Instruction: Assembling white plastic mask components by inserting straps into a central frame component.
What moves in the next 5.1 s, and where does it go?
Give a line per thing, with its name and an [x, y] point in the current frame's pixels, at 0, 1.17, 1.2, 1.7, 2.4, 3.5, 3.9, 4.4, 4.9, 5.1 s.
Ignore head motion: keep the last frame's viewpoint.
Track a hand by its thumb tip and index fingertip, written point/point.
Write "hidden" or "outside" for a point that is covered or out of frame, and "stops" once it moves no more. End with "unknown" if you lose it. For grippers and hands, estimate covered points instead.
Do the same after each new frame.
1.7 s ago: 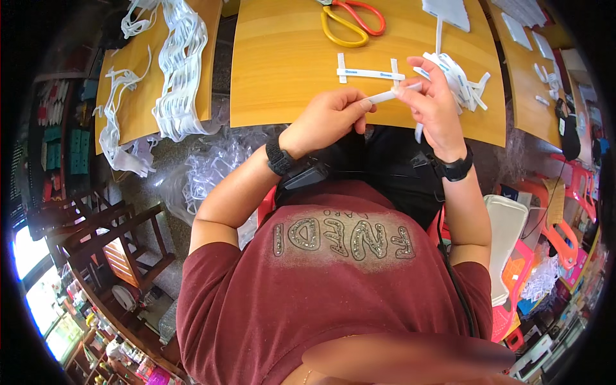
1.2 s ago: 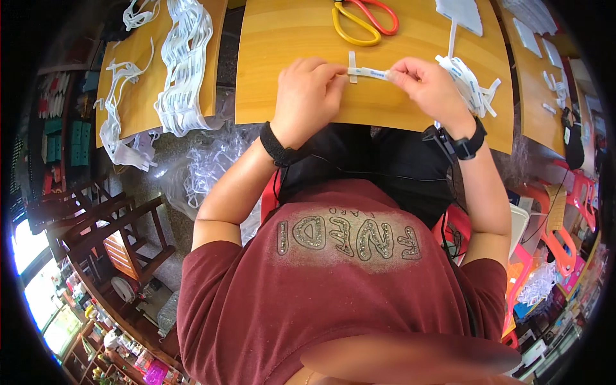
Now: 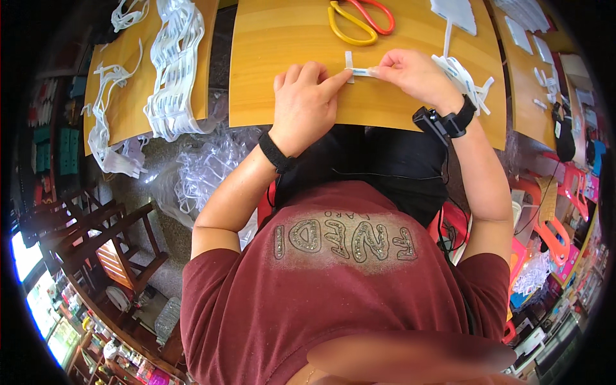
white printed strap: hidden [402, 75] [399, 73] [385, 99] [361, 70] [379, 73] stops
pile of white straps: [462, 81] [462, 81] [462, 81] [462, 81] [462, 81] [462, 81] [462, 81] [462, 81] [480, 85] [472, 77]
left hand: [332, 90]/[351, 74] [391, 100]/[395, 105] [388, 96]/[392, 104] [374, 107]/[371, 101] [336, 84]/[342, 72] [335, 86]/[345, 73] [337, 85]/[349, 72] [332, 83]/[341, 69] [426, 62]/[410, 50] [422, 66]/[411, 67]
right hand: [378, 70]/[387, 77] [465, 41]/[407, 21] [465, 42]/[411, 20] [398, 100]/[396, 91] [366, 68]/[371, 75] [410, 73]/[407, 74] [415, 75]/[417, 74] [471, 93]/[474, 88] [467, 82]/[463, 79] [465, 76]/[461, 75]

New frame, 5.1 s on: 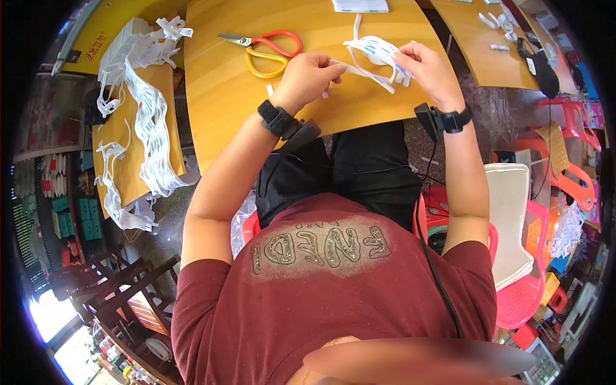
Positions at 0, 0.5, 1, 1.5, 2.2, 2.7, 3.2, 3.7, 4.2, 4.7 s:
white printed strap: [352, 70] [299, 90] [303, 99] [334, 80] [309, 111] [301, 92] [298, 96] [299, 95] [310, 92] [307, 92]
white printed strap: [377, 80] [313, 83] [314, 89] [385, 46] [328, 103] [309, 75] [306, 80] [305, 80] [346, 61] [333, 67]
pile of white straps: [379, 52] [378, 43] [367, 47] stops
left hand: [345, 66]/[340, 72] [291, 92]/[295, 97] [289, 103]/[306, 105] [293, 104]/[312, 107] [306, 121]/[310, 122] [275, 116]/[277, 105] [275, 117]/[277, 104] [282, 119]/[284, 102] [280, 120]/[284, 102] [281, 115]/[281, 97]
right hand: [394, 55]/[393, 56] [392, 49]/[396, 47] [324, 98]/[319, 85] [404, 38]/[386, 31] [319, 111]/[320, 107] [303, 87]/[314, 92] [305, 90]/[316, 94] [304, 91]/[317, 92] [339, 80]/[348, 81] [328, 94]/[332, 82]

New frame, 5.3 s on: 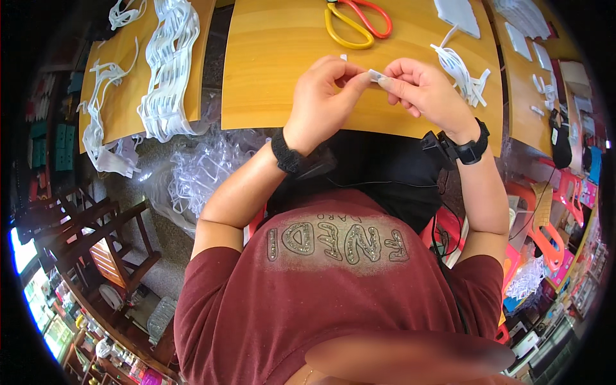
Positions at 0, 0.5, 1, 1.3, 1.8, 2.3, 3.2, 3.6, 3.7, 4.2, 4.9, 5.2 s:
white printed strap: [377, 77] [357, 74] [353, 74] [353, 74] [377, 78] [379, 82] stops
pile of white straps: [457, 73] [457, 73] [457, 73] [457, 73] [457, 73] [459, 78] [461, 85] [446, 84] [446, 84] [437, 68] [449, 69] [449, 69]
small bunch of white straps: hidden hidden hidden hidden hidden hidden [479, 102] [479, 102] [475, 112] [491, 146] [444, 113] [418, 116]
left hand: [362, 78]/[359, 73] [334, 88]/[339, 77] [334, 88]/[340, 77] [334, 88]/[342, 74] [335, 91]/[347, 77] [331, 91]/[343, 77] [455, 110]/[471, 97] [442, 95]/[452, 86] [440, 93]/[449, 87] [442, 84]/[452, 78] [431, 89]/[440, 91] [401, 77]/[415, 88]
right hand: [384, 84]/[381, 84] [363, 73]/[369, 77] [362, 73]/[369, 77] [363, 70]/[369, 74] [402, 75]/[401, 75] [422, 62]/[428, 67] [483, 87]/[479, 74] [482, 123]/[480, 102] [477, 115]/[475, 95] [474, 151]/[471, 144] [459, 109]/[447, 96] [436, 114]/[434, 105]

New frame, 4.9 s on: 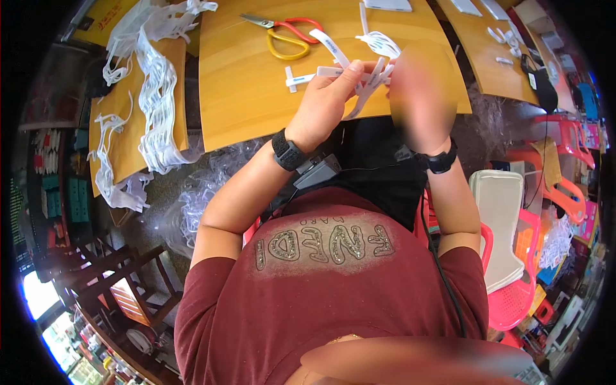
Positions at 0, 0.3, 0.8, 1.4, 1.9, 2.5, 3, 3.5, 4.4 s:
small bunch of white straps: [358, 73] [335, 85] [221, 96] [289, 126] [280, 96] [265, 95] [265, 92] [267, 91] [271, 90]
white printed strap: hidden hidden [357, 80] [356, 73] [348, 73] [327, 89] [311, 80] [311, 80] [306, 82]
left hand: [358, 65]/[377, 67] [331, 66]/[354, 73] [223, 83]/[242, 65] [317, 121]/[324, 123] [321, 92]/[326, 91] [294, 98]/[296, 93] [288, 95]/[296, 91] [291, 96]/[298, 91] [293, 99]/[301, 106]
right hand: [395, 73]/[383, 68] [372, 85]/[367, 78] [419, 53]/[402, 53] [391, 44]/[379, 47] [388, 42]/[378, 43] [335, 88]/[338, 86] [313, 74]/[321, 78] [315, 73]/[322, 78] [303, 81]/[302, 82]

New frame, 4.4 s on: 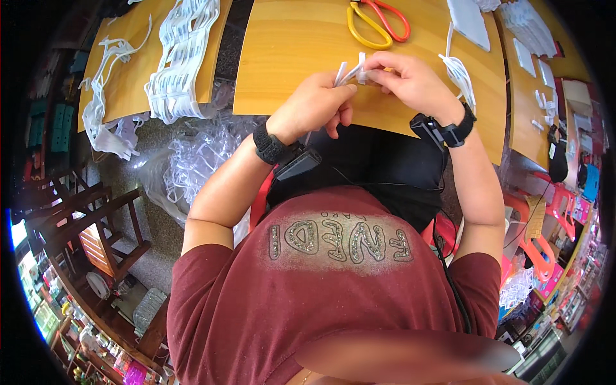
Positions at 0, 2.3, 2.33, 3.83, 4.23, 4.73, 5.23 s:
small bunch of white straps: [346, 74] [362, 60] [362, 60] [335, 65] [333, 64] [350, 71] [348, 73]
white printed strap: [372, 75] [370, 73] [370, 73] [369, 71] [368, 71] [372, 72] [396, 78]
left hand: [353, 88]/[355, 96] [360, 73]/[358, 63] [360, 73]/[358, 63] [348, 78]/[355, 75] [348, 79]/[356, 74] [346, 80]/[357, 67] [345, 82]/[350, 81]
right hand: [371, 74]/[366, 72] [370, 67]/[370, 67] [369, 67]/[368, 67] [373, 67]/[373, 76] [376, 66]/[374, 76] [378, 64]/[376, 73] [413, 77]/[410, 80]

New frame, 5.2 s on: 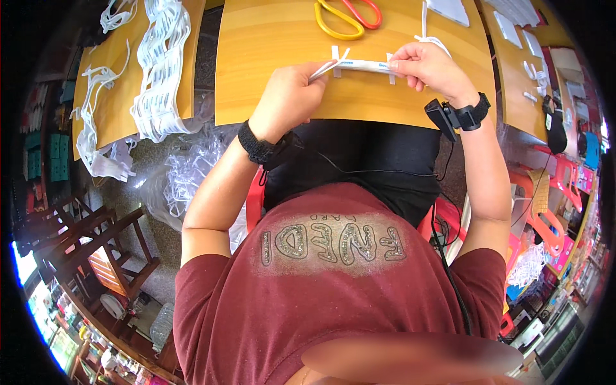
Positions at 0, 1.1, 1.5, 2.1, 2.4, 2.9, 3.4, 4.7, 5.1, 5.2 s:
small bunch of white straps: [325, 68] [310, 90] [344, 84] [335, 82] [313, 61] [297, 54] [323, 80] [315, 70] [324, 74] [324, 73]
white printed strap: [370, 66] [350, 68] [350, 68] [350, 68] [350, 68] [350, 68] [350, 68] hidden hidden hidden
white printed strap: hidden hidden hidden [341, 96] [340, 89] [368, 81] [361, 87] [346, 62] [345, 64] [355, 64]
left hand: [323, 78]/[329, 76] [301, 49]/[330, 68] [340, 72]/[359, 83] [330, 70]/[348, 82] [332, 56]/[345, 62] [318, 52]/[333, 56] [350, 80]/[355, 82] [329, 74]/[336, 70] [330, 82]/[338, 65] [329, 82]/[337, 65]
right hand: [393, 63]/[391, 67] [352, 77]/[348, 64] [379, 52]/[372, 58] [359, 71]/[353, 76] [358, 81]/[360, 79] [390, 58]/[377, 65] [372, 72]/[361, 67] [347, 59]/[358, 65] [354, 61]/[363, 66] [367, 63]/[372, 66]

